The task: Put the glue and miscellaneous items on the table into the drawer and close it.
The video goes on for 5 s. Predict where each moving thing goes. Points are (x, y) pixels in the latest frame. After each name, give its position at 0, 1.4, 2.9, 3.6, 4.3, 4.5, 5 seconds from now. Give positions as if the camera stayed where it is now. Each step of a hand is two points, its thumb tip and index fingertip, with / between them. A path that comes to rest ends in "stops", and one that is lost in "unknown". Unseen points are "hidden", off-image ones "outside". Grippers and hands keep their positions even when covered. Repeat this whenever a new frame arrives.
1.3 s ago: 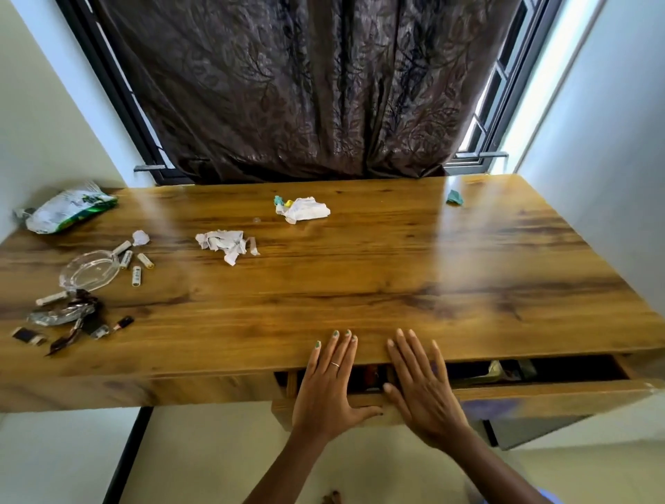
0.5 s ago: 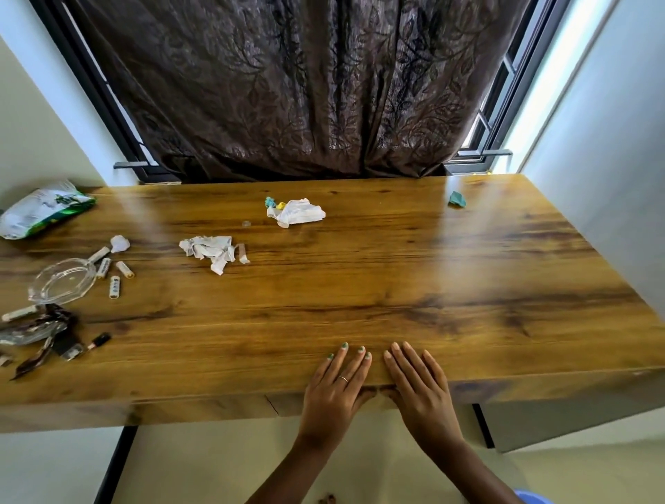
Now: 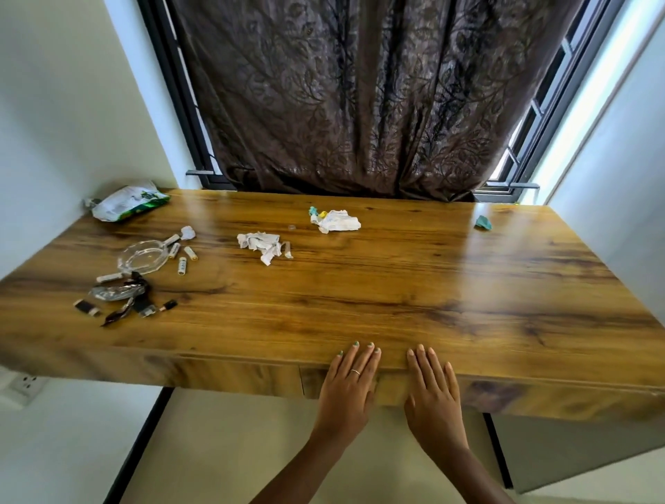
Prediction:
wide wooden drawer: (151, 369) (136, 369) (94, 397) (87, 424) (34, 373) stops
left hand: (373, 390)/(375, 358) (143, 363)/(170, 373) (140, 388)/(138, 359) (113, 465)/(117, 472) (119, 337)/(134, 329) (139, 302)/(143, 288) (143, 302)/(142, 288)
right hand: (415, 409)/(414, 360) (207, 400)/(211, 352) (134, 423)/(180, 418) outside/(156, 485) (109, 372)/(109, 376) (127, 293)/(123, 297) (139, 268)/(142, 268)

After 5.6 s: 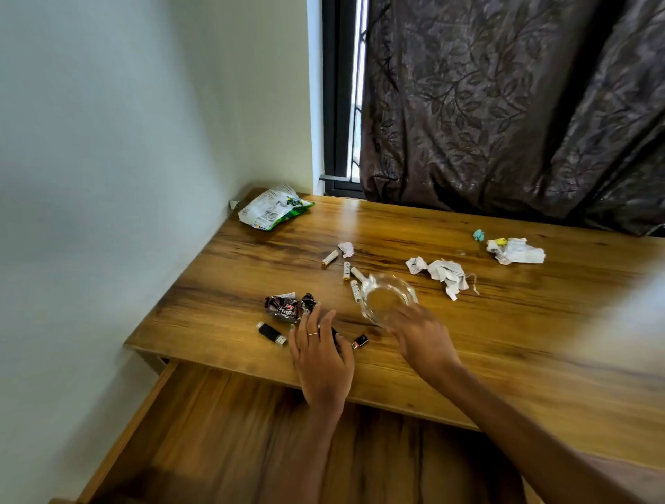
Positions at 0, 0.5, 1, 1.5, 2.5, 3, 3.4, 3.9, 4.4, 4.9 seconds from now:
clear glass dish: (388, 299) (425, 342) stops
white battery: (359, 274) (359, 274) (359, 274) (360, 273) (315, 373) (316, 365) (312, 359) (318, 378) (309, 359) (277, 379)
white battery: (355, 291) (355, 291) (355, 291) (355, 291) (358, 287) (317, 316) (314, 349) (320, 368) (309, 350) (279, 370)
white battery: (346, 270) (346, 270) (346, 270) (346, 270) (346, 270) (346, 270) (346, 270) (341, 276) (315, 341) (286, 361)
left hand: (337, 338)/(333, 317) (341, 339)/(340, 321) (342, 339)/(343, 324) (342, 338)/(345, 325) (315, 339)/(331, 323) (308, 330)/(330, 322) (322, 336)/(327, 315) (290, 336)/(294, 324) (311, 318)/(321, 311) (287, 357)/(287, 328)
right hand: (399, 340)/(384, 320) (426, 379)/(420, 368) (365, 270)/(361, 271) (361, 277)/(358, 273) (355, 294)/(359, 282) (325, 322)/(325, 319) (335, 291)/(333, 289) (347, 278)/(337, 277) (315, 310)/(304, 308) (328, 259)/(322, 255)

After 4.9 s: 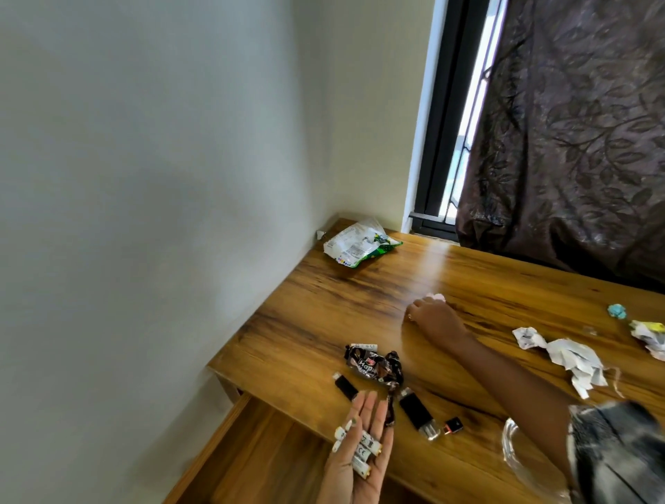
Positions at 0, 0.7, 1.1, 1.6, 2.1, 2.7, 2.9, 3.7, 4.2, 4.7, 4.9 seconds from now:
clear glass dish: (542, 459) (542, 459) (542, 459) (542, 459) (542, 459) (552, 464) (558, 469) (559, 471) (555, 471) (560, 477) (564, 482)
white battery: (359, 466) (371, 451) (366, 463) (372, 478) (438, 485) outside outside (549, 462) (552, 478) stops
white battery: (362, 454) (372, 440) (369, 450) (376, 466) (442, 475) outside (522, 492) (554, 456) (547, 460) stops
white battery: (370, 444) (381, 433) (376, 439) (383, 455) (451, 468) outside (532, 488) (565, 456) (566, 467) stops
white battery: (414, 311) (369, 412) (379, 428) (386, 444) (458, 457) (523, 497) (539, 480) (570, 453) (575, 466) stops
white battery: (364, 346) (364, 346) (364, 346) (377, 337) (522, 389) (574, 499) stops
left hand: (376, 447)/(370, 394) (375, 406)/(386, 389) (388, 421)/(386, 394) (393, 458)/(388, 406) (463, 444)/(457, 418) (525, 489)/(528, 461) (536, 463)/(548, 455) (524, 419)/(549, 448) (532, 451)/(532, 433) (530, 499)/(530, 445) outside/(536, 460)
right hand: (418, 313)/(410, 307) (368, 414)/(355, 408) (385, 331)/(372, 328) (383, 340)/(387, 335) (527, 399)/(520, 385) (583, 467)/(548, 460) (605, 487)/(550, 451) (595, 472)/(557, 423) (589, 470)/(557, 438) (546, 464)/(529, 446) (536, 460)/(527, 457)

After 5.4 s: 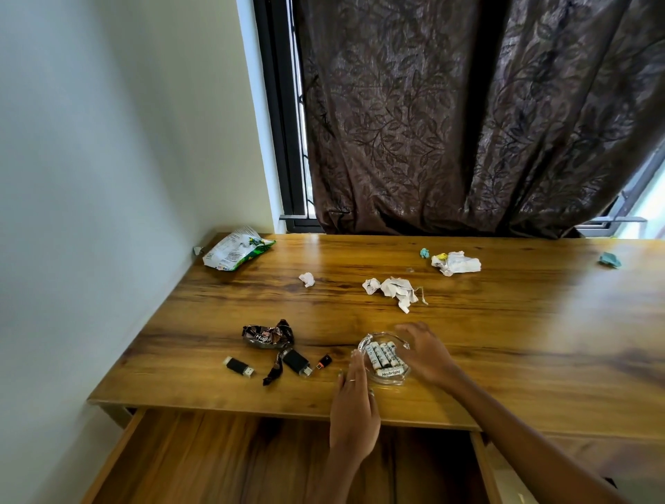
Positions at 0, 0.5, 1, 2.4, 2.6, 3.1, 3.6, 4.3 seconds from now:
clear glass dish: (384, 357) (382, 359) (410, 423) outside outside outside stops
white battery: (373, 358) (386, 389) (401, 426) hidden hidden hidden hidden hidden
white battery: (380, 355) (393, 385) (409, 422) hidden hidden hidden hidden hidden
white battery: (389, 354) (402, 384) (419, 421) hidden hidden hidden hidden hidden
white battery: (390, 371) (401, 405) (415, 446) hidden hidden hidden hidden hidden
left hand: (369, 387)/(355, 349) (364, 396)/(359, 348) (395, 454)/(383, 405) outside outside/(406, 499) outside/(371, 481) (353, 499)/(343, 452) (278, 427)/(294, 425)
right hand: (392, 344)/(394, 322) (365, 380)/(386, 324) (389, 457)/(409, 373) outside/(418, 497) outside/(410, 496) (376, 482)/(365, 458) (319, 411)/(309, 402) (284, 374)/(295, 350)

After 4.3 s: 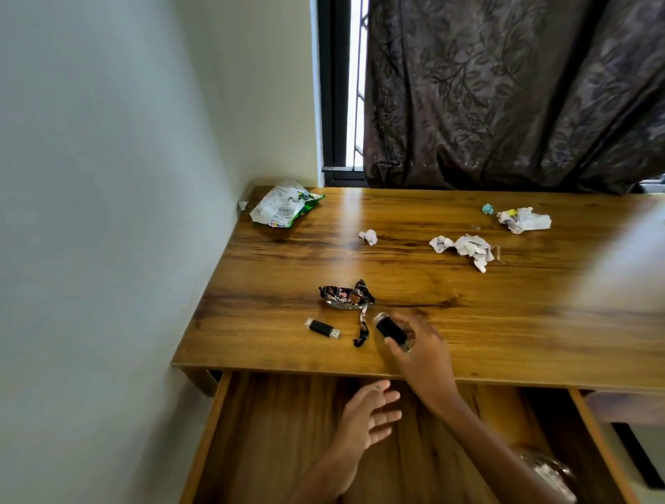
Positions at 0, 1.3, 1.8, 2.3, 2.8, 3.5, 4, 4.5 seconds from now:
large black USB drive: (392, 329) (345, 402) (329, 416) (355, 435) (431, 492) (417, 490) (407, 493) (408, 495)
small black and red USB drive: hidden (358, 401) (341, 416) (363, 437) hidden hidden hidden hidden
slim black USB drive with silver ends: (322, 328) (322, 328) (319, 328) (353, 372) (463, 461) (461, 475) (434, 497) (425, 499)
left hand: (382, 388)/(393, 385) (350, 371)/(371, 370) (342, 393)/(359, 387) (366, 406)/(383, 408) (454, 478)/(464, 484) (433, 473)/(438, 459) (405, 475)/(411, 447) (401, 500)/(410, 466)
right hand: (386, 337)/(392, 312) (349, 388)/(342, 383) (318, 330)/(318, 311) (355, 380)/(349, 363) (462, 476)/(459, 461) (461, 484)/(447, 463) (438, 488)/(430, 459) (432, 491)/(425, 472)

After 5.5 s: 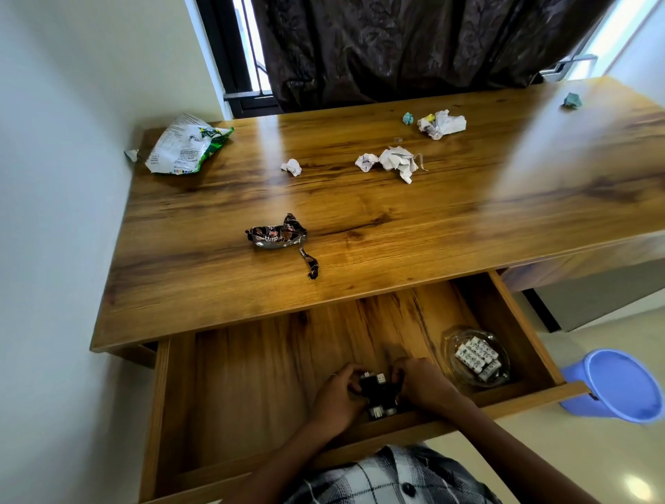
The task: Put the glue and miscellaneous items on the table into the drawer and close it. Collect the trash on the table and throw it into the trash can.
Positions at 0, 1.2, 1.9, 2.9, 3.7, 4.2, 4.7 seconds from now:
wide wooden drawer: (343, 378) (348, 379) (342, 337) (321, 315) hidden hidden hidden
torn dark brown snack wrapper: (277, 235) (277, 235) (277, 235) (277, 235) (267, 233) (243, 236) (196, 230)
left hand: (371, 399)/(370, 368) (395, 441)/(396, 366) (364, 355)/(312, 306) (302, 320)/(304, 291) (234, 247)/(223, 237) (199, 217)/(206, 220) (197, 198)/(219, 212)
right hand: (401, 387)/(392, 382) (399, 406)/(398, 382) (364, 333)/(376, 283) (373, 301)/(370, 281) (276, 230)/(283, 214) (257, 221)/(248, 216) (187, 203)/(185, 200)

